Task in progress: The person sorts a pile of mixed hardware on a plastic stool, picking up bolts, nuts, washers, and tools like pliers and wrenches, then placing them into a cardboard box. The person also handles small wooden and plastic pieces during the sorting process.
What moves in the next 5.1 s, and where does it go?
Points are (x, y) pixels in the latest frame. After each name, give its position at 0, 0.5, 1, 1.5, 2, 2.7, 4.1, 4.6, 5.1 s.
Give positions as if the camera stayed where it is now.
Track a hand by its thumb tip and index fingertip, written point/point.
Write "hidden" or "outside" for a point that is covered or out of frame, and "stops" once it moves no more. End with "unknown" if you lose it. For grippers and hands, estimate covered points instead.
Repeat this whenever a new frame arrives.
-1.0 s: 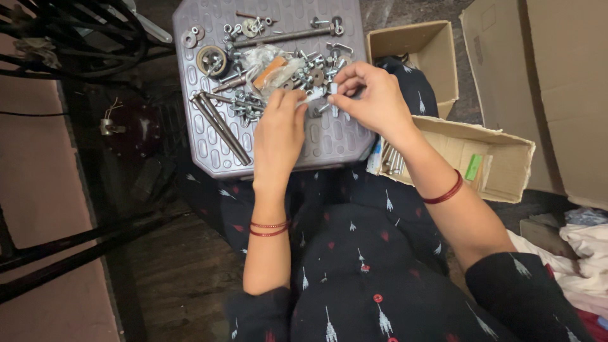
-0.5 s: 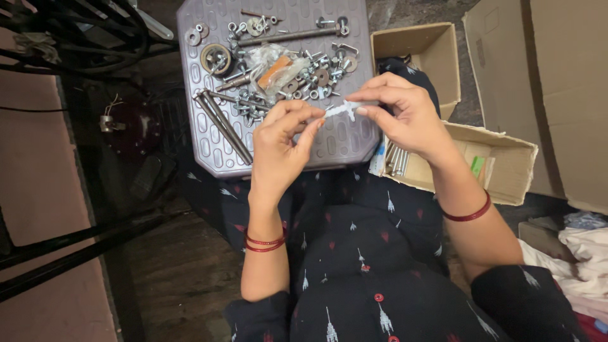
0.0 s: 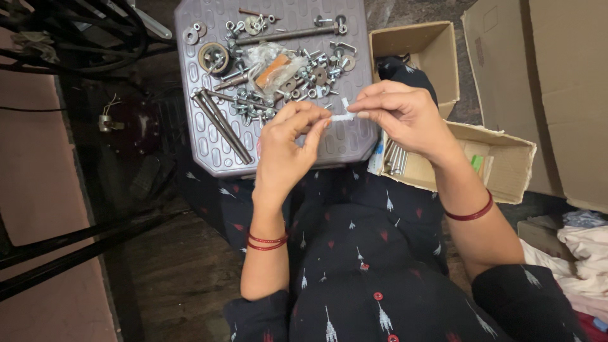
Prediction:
white plastic wall plug: (339, 118) (334, 114) (339, 116) (341, 119) (338, 146) (314, 145) (290, 138) stops
white plastic wall plug: (360, 106) (362, 108) (367, 113) (377, 114) (349, 124) (322, 137) (295, 128) stops
left hand: (323, 123)/(325, 114) (325, 114)/(325, 103) (328, 118)/(328, 111) (329, 122)/(327, 111) (320, 132)/(326, 127) (320, 137)/(331, 122) (287, 133)/(290, 113) stops
right hand: (368, 114)/(354, 106) (371, 107)/(365, 98) (372, 115)/(367, 106) (381, 113)/(374, 106) (354, 131)/(351, 119) (334, 150)/(331, 135) (320, 88)/(328, 70) (315, 70)/(316, 61) (314, 61)/(311, 54)

